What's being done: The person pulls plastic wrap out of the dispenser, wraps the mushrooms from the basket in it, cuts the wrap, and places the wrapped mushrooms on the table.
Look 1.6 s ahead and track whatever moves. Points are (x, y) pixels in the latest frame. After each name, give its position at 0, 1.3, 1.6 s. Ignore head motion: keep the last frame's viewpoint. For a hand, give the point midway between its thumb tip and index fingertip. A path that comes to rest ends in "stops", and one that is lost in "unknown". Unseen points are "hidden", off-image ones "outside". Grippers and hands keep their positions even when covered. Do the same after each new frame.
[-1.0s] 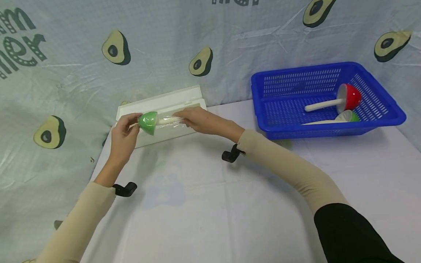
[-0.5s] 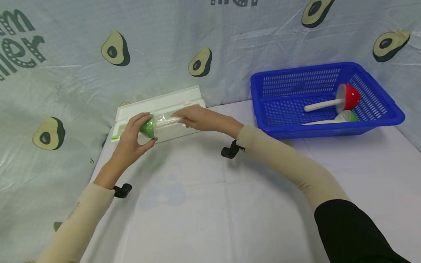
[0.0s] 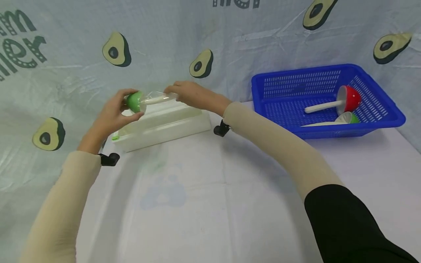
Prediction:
green-capped toy mushroom: (143, 102) (107, 49) hidden
clear plastic wrap sheet: (155, 99) (122, 48) hidden
left hand: (137, 103) (100, 50) unknown
right hand: (168, 97) (144, 49) unknown

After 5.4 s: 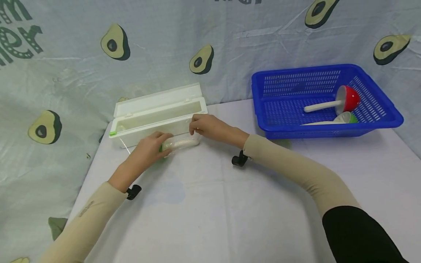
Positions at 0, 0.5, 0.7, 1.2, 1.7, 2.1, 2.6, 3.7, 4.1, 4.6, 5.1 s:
clear plastic wrap sheet: (176, 140) (175, 140) (177, 141) (172, 142) (173, 142) (172, 143) (169, 143) (168, 143) (167, 143) stops
left hand: (169, 145) (169, 147) (168, 145) (159, 148) (162, 144) (159, 140) (148, 150) (145, 150) (146, 145) (152, 142) (149, 142)
right hand: (191, 132) (184, 139) (186, 142) (186, 144) (184, 145) stops

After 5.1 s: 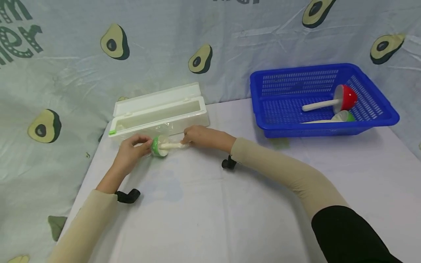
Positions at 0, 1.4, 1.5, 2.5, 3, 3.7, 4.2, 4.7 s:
clear plastic wrap sheet: (166, 139) (151, 145) (151, 145) (151, 145) (151, 145) (151, 145) (151, 145) (171, 139)
left hand: (148, 141) (117, 128) (117, 128) (118, 131) (118, 131) (118, 129) (125, 134) (128, 139)
right hand: (181, 145) (140, 124) (134, 123) (107, 135) (123, 129) (198, 113) stops

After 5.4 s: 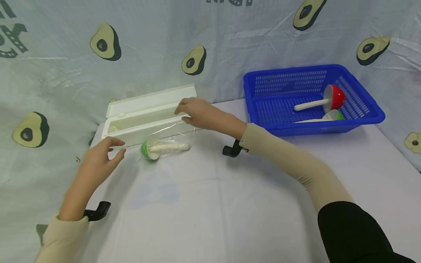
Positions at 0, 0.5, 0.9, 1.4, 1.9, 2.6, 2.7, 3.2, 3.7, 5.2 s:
green-capped toy mushroom: (157, 149) (151, 146) (151, 148) (150, 147) (150, 148) (152, 148) (152, 148) (153, 146) (159, 145) (167, 147)
clear plastic wrap sheet: (167, 139) (139, 149) (138, 148) (145, 144) (146, 147) (147, 144) (148, 146) (152, 145) (160, 137) (175, 141)
left hand: (121, 147) (127, 144) (123, 140) (138, 134) (130, 141) (142, 149) (144, 151) (142, 143) (151, 138) (164, 143)
right hand: (177, 119) (144, 145) (146, 149) (145, 146) (143, 145) (145, 143) (147, 142) (152, 140) (157, 129) (183, 132)

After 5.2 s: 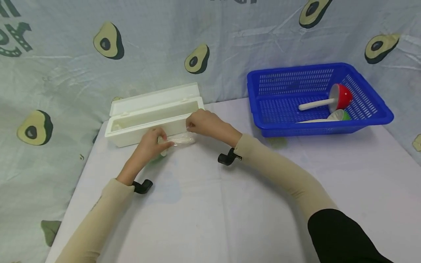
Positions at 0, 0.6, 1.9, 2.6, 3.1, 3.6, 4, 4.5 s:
right hand: (186, 131) (190, 151) (181, 146) (181, 143) (180, 143) (182, 139) (180, 140) (183, 141)

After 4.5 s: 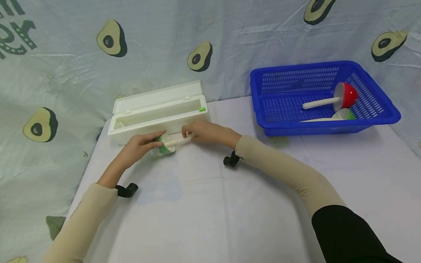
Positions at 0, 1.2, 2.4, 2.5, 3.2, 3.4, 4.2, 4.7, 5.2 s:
green-capped toy mushroom: (170, 143) (171, 140) (172, 139) (172, 140) (177, 139) (177, 138) (181, 140) (199, 120) (221, 99)
clear plastic wrap sheet: (175, 140) (176, 138) (174, 140) (174, 141) (181, 139) (181, 139) (185, 140) (202, 122) (224, 104)
left hand: (161, 138) (151, 142) (159, 140) (160, 139) (167, 134) (168, 134) (172, 138) (188, 115) (217, 94)
right hand: (185, 140) (181, 138) (174, 142) (174, 142) (187, 143) (188, 142) (196, 138) (211, 130) (226, 115)

